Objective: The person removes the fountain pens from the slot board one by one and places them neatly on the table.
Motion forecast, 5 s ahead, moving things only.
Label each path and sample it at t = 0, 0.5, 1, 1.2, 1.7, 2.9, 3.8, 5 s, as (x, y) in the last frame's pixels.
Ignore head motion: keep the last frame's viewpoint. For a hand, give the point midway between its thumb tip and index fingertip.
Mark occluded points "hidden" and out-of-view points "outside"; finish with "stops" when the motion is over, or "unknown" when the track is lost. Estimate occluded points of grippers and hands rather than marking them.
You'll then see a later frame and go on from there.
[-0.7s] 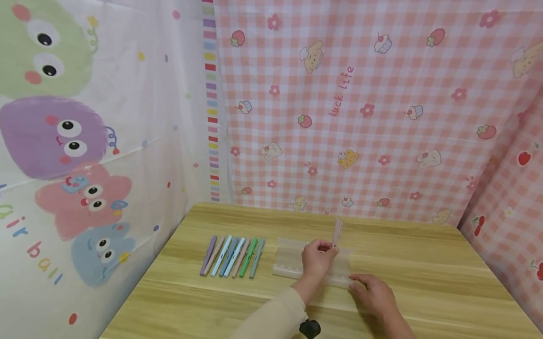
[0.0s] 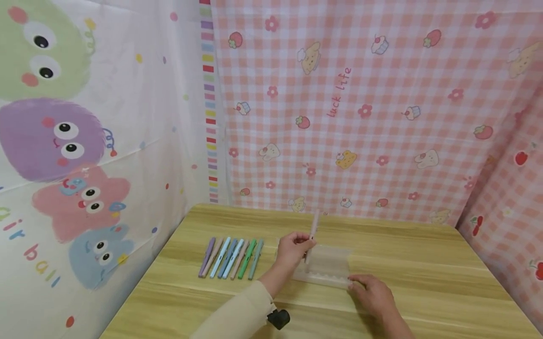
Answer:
pale pink fountain pen: (311, 236) (297, 235) (278, 234) (272, 233) (253, 233) (217, 235) (198, 247) (197, 255)
left hand: (310, 236) (295, 236) (279, 233) (272, 232) (256, 232) (221, 235) (204, 247) (201, 254)

